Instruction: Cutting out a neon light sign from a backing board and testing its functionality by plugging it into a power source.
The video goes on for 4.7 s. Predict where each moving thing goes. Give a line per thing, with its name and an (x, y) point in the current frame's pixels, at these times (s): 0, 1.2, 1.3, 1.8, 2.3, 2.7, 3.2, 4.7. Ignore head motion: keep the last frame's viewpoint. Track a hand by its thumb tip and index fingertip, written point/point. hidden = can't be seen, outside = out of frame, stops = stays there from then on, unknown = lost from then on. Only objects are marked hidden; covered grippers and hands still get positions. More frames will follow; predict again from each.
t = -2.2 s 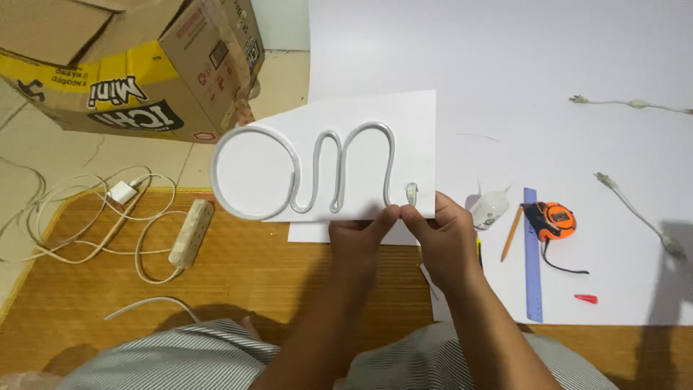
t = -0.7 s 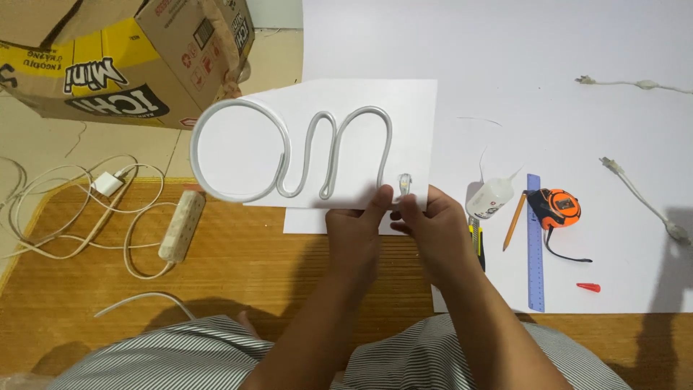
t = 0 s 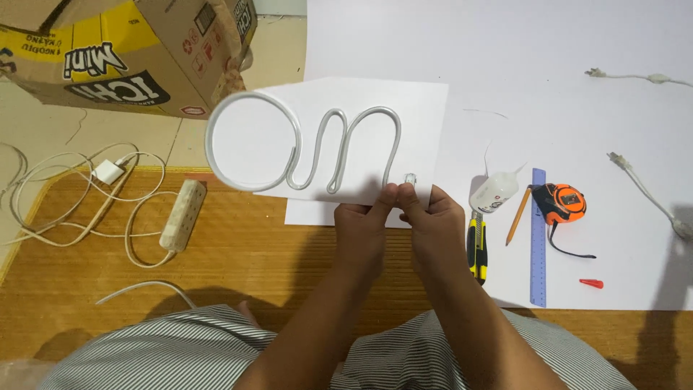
neon sign on white backing board: (330, 144) (325, 138) (327, 135) (319, 133) (352, 138) (356, 136) (382, 142) (418, 162)
left hand: (394, 191)/(394, 185) (389, 189)/(389, 182) (388, 185)/(389, 174) (403, 195)/(394, 179) (358, 174)/(386, 165) (361, 180)/(386, 173) (365, 180)/(388, 179) (384, 187)/(403, 200)
right hand: (405, 178)/(397, 198) (409, 183)/(402, 195) (411, 182)/(399, 189) (419, 180)/(405, 192) (440, 172)/(417, 174) (473, 161)/(451, 155) (434, 173)/(427, 153) (455, 173)/(454, 169)

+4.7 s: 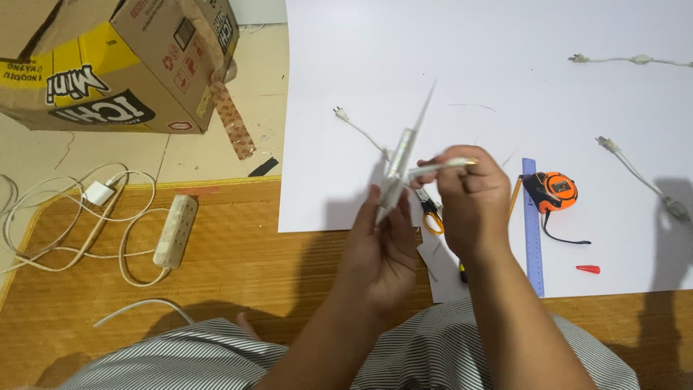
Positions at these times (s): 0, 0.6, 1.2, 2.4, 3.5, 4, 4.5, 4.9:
neon sign on white backing board: (403, 157) (297, 128) (300, 125) (317, 121) (313, 132) (317, 152) (323, 146) (313, 142)
left hand: (371, 185)/(391, 197) (377, 190)/(350, 165) (393, 192)/(364, 165) (398, 201)/(372, 169) (387, 196)/(362, 172) (396, 196)/(382, 182) (400, 197)/(379, 180) (392, 193)/(374, 173)
right hand: (441, 165)/(439, 161) (397, 179)/(396, 182) (399, 179)/(396, 182) (425, 179)/(427, 183) (399, 184)/(398, 178) (399, 183)/(395, 190) (404, 172)/(402, 197) (395, 177)/(396, 196)

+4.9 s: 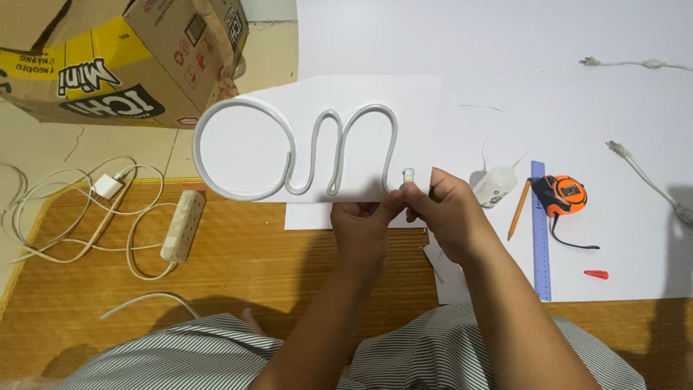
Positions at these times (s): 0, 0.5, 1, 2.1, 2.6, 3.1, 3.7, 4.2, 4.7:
neon sign on white backing board: (322, 142) (322, 144) (320, 157) (320, 144) (360, 173) (357, 220) (343, 214) (338, 210) (335, 217)
left hand: (399, 195)/(381, 174) (389, 191)/(380, 174) (375, 184)/(378, 177) (401, 193)/(402, 188) (362, 206)/(367, 208) (298, 243)/(295, 231) (319, 245)/(317, 237) (321, 232)/(319, 234) (316, 251)/(319, 255)
right hand: (403, 179)/(403, 198) (408, 172)/(406, 193) (406, 186)/(397, 190) (408, 173)/(404, 189) (433, 200)/(426, 213) (417, 255)/(420, 245) (411, 252)/(411, 246) (403, 236)/(402, 236) (400, 244)/(407, 254)

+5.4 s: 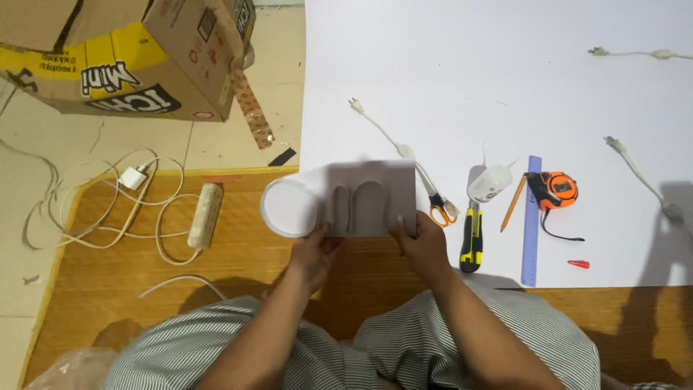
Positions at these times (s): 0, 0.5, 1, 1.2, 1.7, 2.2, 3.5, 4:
neon sign on white backing board: (342, 200) (322, 189) (318, 202) (297, 205) (289, 210) (293, 214) (333, 202) (338, 197)
white power cord with plug: (404, 151) (404, 151) (404, 151) (402, 159) (386, 175) (400, 182) (455, 208) (458, 202)
orange-handled scissors: (436, 202) (436, 202) (437, 202) (419, 202) stops
left hand: (324, 222)/(327, 221) (287, 209)/(297, 213) (286, 210)/(284, 215) (274, 212)/(272, 219) (293, 221)/(259, 235) (384, 252)/(361, 254) (330, 240)/(353, 226) (345, 244)/(359, 232)
right hand: (392, 225)/(401, 227) (409, 220)/(412, 219) (439, 219)/(447, 211) (432, 222)/(435, 220) (407, 241)/(406, 236) (398, 242)/(395, 245) (410, 227)/(410, 226) (407, 223)/(406, 221)

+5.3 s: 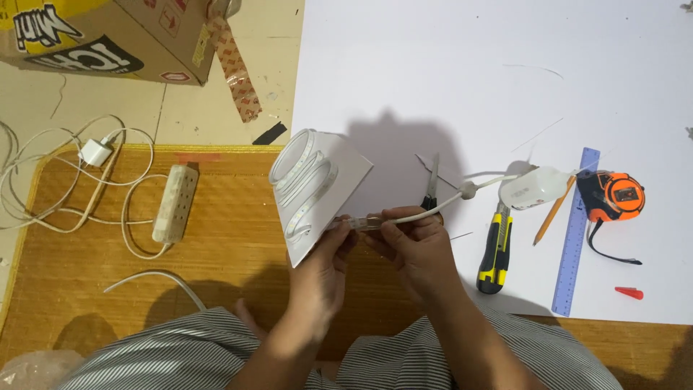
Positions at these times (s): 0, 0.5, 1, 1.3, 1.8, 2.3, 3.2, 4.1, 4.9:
white power cord with plug: (467, 190) (462, 188) (463, 189) (468, 186) (472, 187) (471, 187) (489, 200) (486, 197) (481, 191)
left hand: (348, 221)/(334, 212) (348, 225)/(335, 217) (347, 226)/(346, 223) (347, 225)/(343, 217) (355, 224)/(340, 210) (357, 223)/(344, 206) (355, 223)/(344, 210) (360, 226)/(351, 218) (356, 225)/(342, 219)
right hand: (384, 221)/(384, 213) (382, 223)/(381, 214) (385, 224)/(385, 215) (383, 227)/(384, 216) (384, 225)/(386, 215) (391, 220)/(390, 213) (402, 203)/(407, 223) (396, 205)/(400, 224) (386, 213)/(398, 228)

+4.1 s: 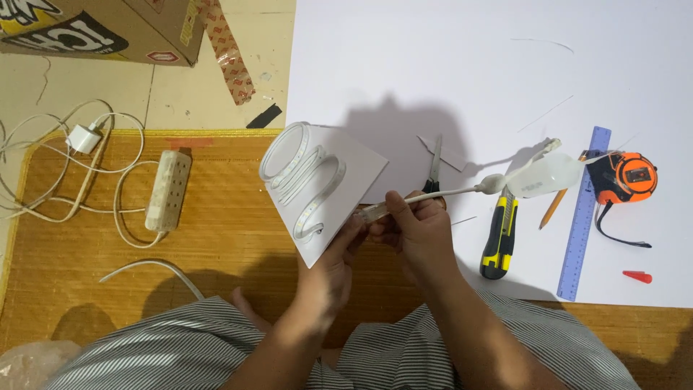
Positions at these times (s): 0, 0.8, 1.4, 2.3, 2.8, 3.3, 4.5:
white power cord with plug: (491, 184) (485, 177) (490, 177) (493, 179) (484, 175) (486, 175) (489, 168)
left hand: (357, 215)/(349, 207) (353, 214)/(339, 208) (362, 216)/(339, 199) (366, 219)/(351, 209) (357, 211)/(349, 208) (349, 211)/(347, 211) (372, 206)/(367, 217)
right hand: (395, 193)/(400, 212) (385, 201)/(397, 217) (388, 202)/(398, 215) (388, 198)/(401, 216) (389, 191)/(399, 211) (379, 197)/(393, 217) (390, 190)/(402, 211)

